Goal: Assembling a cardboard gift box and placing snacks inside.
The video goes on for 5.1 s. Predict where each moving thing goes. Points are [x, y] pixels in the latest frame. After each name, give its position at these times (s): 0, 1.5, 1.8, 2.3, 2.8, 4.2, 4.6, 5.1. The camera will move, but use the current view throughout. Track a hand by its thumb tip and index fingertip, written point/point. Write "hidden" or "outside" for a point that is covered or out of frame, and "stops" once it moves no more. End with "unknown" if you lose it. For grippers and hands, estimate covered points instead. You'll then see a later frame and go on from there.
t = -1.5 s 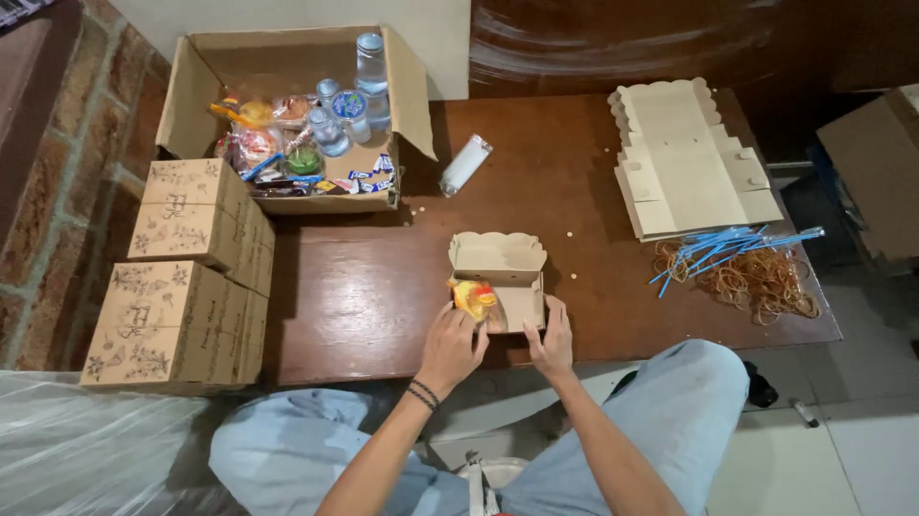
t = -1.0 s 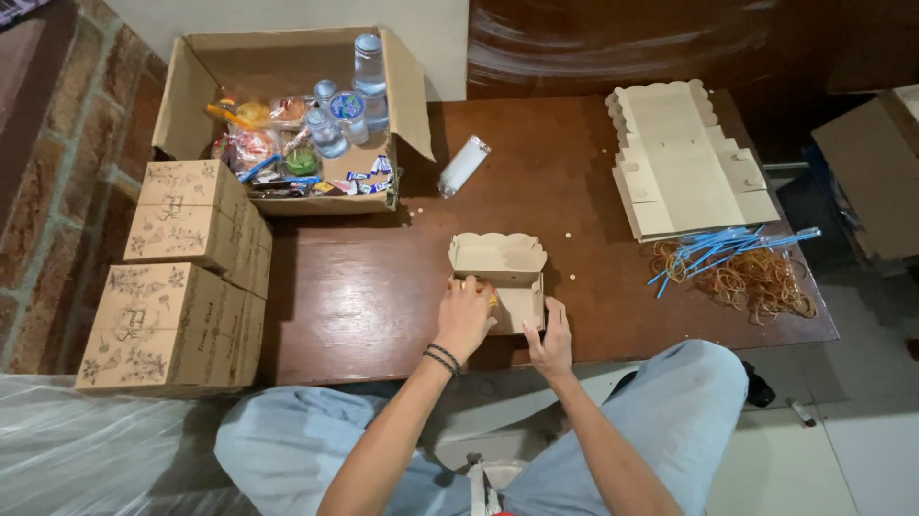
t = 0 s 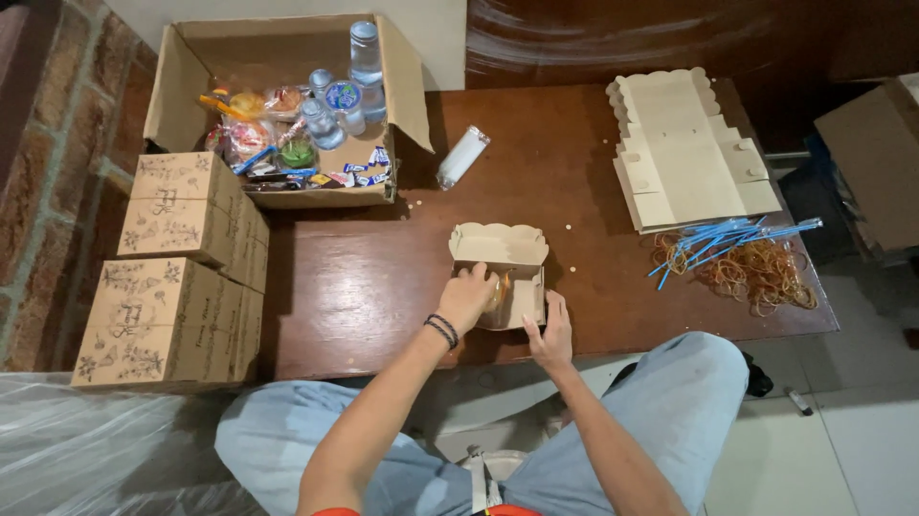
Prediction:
wrapped round yellow pastry: [497, 291] [494, 309] [495, 309] [497, 309] [496, 309] [496, 309] [482, 303] [482, 303]
left hand: [487, 292]/[490, 278] [488, 314]/[485, 305] [487, 310]/[485, 304] [489, 311]/[488, 297] [493, 313]/[487, 296] [487, 309]/[488, 297] [482, 305]/[489, 279] [362, 178]/[353, 178]

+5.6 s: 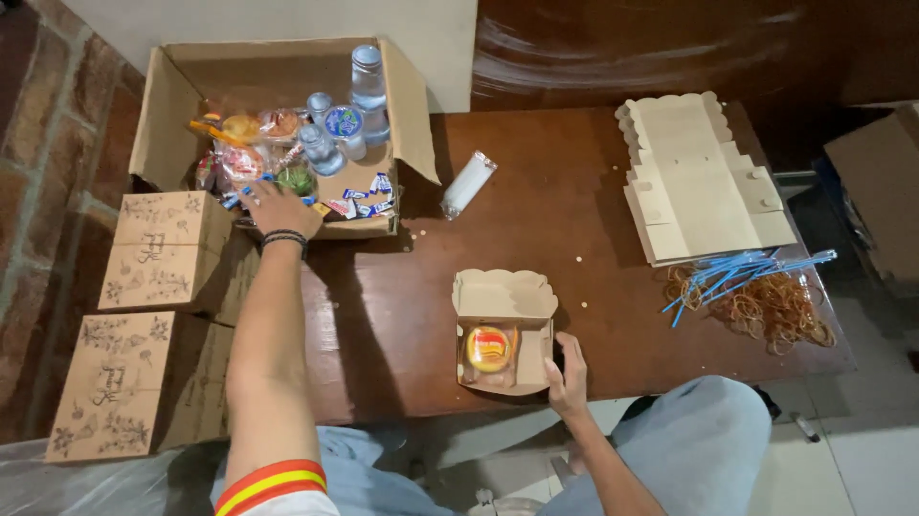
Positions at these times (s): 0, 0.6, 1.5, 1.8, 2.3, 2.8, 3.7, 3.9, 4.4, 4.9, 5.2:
blue wrapped snack bar: [241, 195] [236, 198] [409, 272] [490, 345] [493, 351] [488, 343] [484, 344] [482, 341] [476, 338] stops
left hand: [304, 201]/[284, 189] [299, 216]/[253, 191] [440, 299]/[426, 265] [516, 391]/[503, 344] [526, 388]/[504, 354] [518, 375]/[497, 340] [521, 373]/[488, 334] [517, 367]/[487, 329] [521, 375]/[499, 335] [496, 370]/[499, 358] [491, 367]/[492, 348]

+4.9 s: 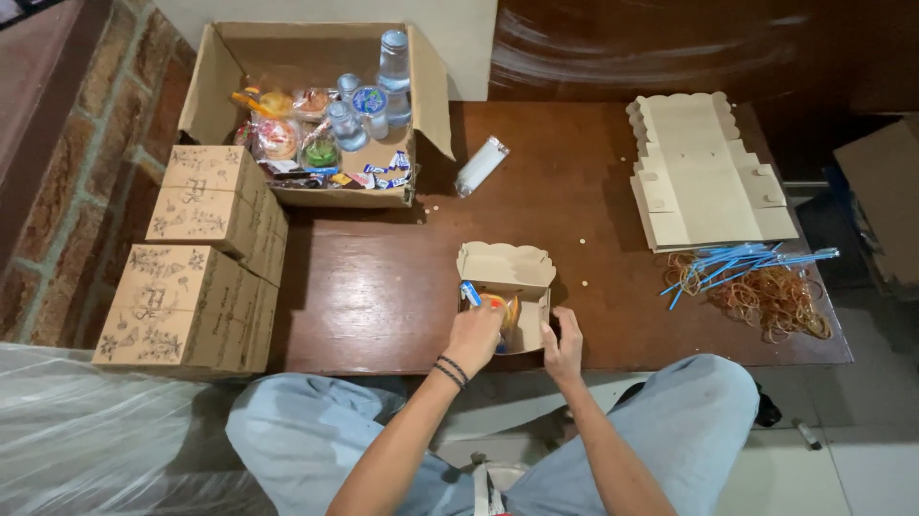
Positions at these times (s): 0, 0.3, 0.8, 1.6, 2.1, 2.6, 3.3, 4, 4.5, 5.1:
small cardboard gift box: [507, 297] [507, 298] [507, 296] [506, 296] [506, 294] [507, 293] [506, 293] [505, 295] [501, 327] [503, 355]
blue wrapped snack bar: [474, 298] [472, 300] [476, 303] [465, 299] [463, 297] [468, 306] [478, 322] [478, 292] stops
clear plastic water cup: [393, 59] [393, 59] [393, 59] [393, 59] [393, 59] [393, 59] [393, 59] [393, 59] [393, 59] [383, 81]
left hand: [494, 331]/[498, 321] [490, 329]/[493, 312] [515, 337]/[504, 316] [486, 335]/[486, 316] [478, 321]/[480, 323] [496, 323]/[483, 283] [495, 320]/[476, 287] [401, 191]/[384, 165] [365, 142]/[338, 97] [376, 97]/[382, 88]
right hand: [546, 320]/[548, 312] [544, 321]/[547, 313] [544, 320]/[547, 312] [544, 320]/[546, 313] [544, 320]/[545, 314] [543, 321]/[546, 314] [545, 320]/[546, 312] [548, 322]/[549, 312] [549, 360]/[547, 347] [551, 393]/[550, 372]

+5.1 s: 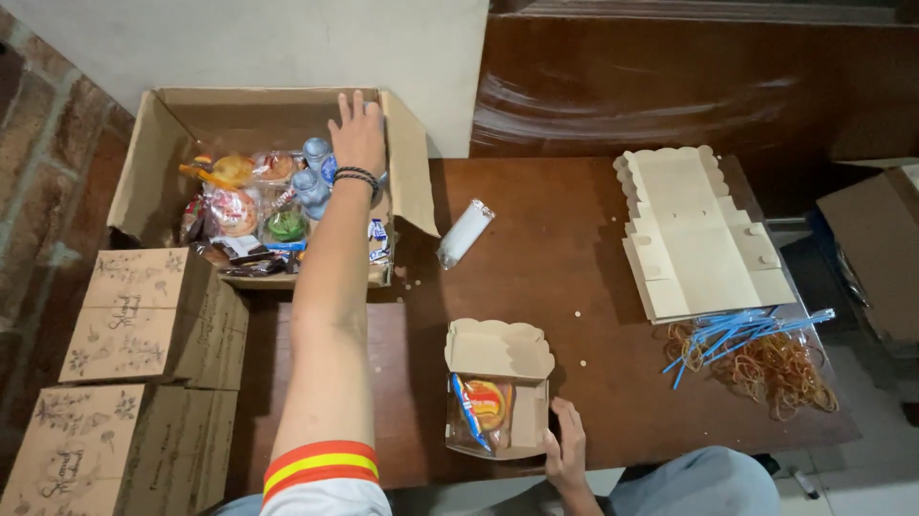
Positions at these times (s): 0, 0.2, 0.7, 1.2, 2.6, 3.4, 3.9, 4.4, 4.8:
small cardboard gift box: [498, 388] [499, 392] [511, 377] [505, 337] [499, 318] stops
blue wrapped snack bar: [470, 411] [470, 411] [470, 411] [470, 411] [470, 411] [470, 411] [481, 391] stops
clear plastic water cup: [373, 120] [377, 139] [341, 177] [481, 371] [523, 338] [527, 342] [519, 345] stops
left hand: [366, 126]/[372, 117] [367, 156]/[374, 136] [349, 186]/[304, 185] [499, 386]/[497, 355] [535, 351]/[504, 312] [526, 359]/[515, 326] [519, 365]/[495, 329] stops
right hand: [549, 429]/[546, 404] [548, 431]/[545, 406] [557, 414]/[555, 395] [547, 373]/[544, 359] [540, 347]/[540, 337] stops

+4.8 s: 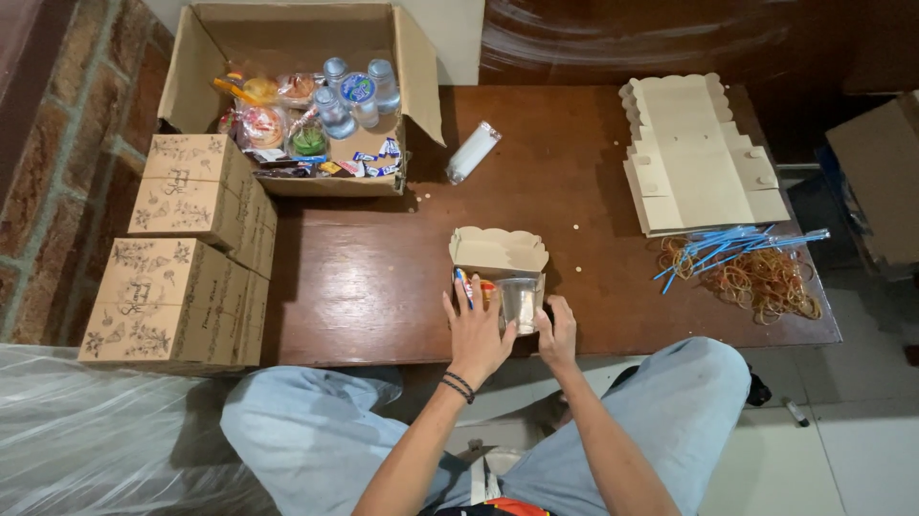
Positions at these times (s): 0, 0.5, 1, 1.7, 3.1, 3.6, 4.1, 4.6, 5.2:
left hand: [514, 324]/[495, 293] [514, 322]/[488, 291] [514, 323]/[489, 291] [513, 324]/[489, 291] [487, 321]/[480, 302] [482, 318]/[483, 295] [477, 304]/[459, 276] [478, 318]/[451, 285] [483, 332]/[450, 292]
right hand: [539, 307]/[539, 302] [538, 307]/[540, 302] [538, 308]/[539, 303] [538, 308]/[539, 302] [538, 306]/[540, 301] [538, 307]/[540, 301] [539, 305]/[541, 299] [545, 298]/[537, 301] [662, 263]/[674, 269]

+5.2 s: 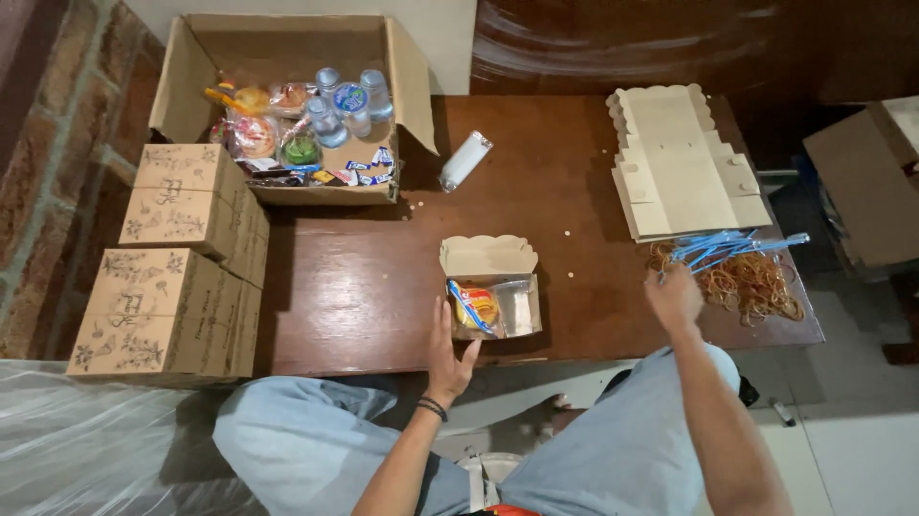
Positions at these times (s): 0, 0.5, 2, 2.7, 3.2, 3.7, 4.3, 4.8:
blue drinking straw: hidden [667, 276] [662, 277] [548, 284] [496, 312] stops
left hand: [480, 340]/[446, 302] [487, 349]/[480, 325] [485, 348]/[478, 324] [484, 347]/[478, 323] [482, 347]/[477, 324] [482, 346]/[476, 321] [460, 323]/[425, 298] [451, 281]/[436, 254]
right hand: [653, 269]/[664, 276] [661, 289]/[671, 295] [671, 294]/[665, 289] [550, 318]/[552, 306] [510, 333]/[511, 328] [509, 330]/[512, 319] [526, 305]/[542, 278] [525, 283]/[537, 250]

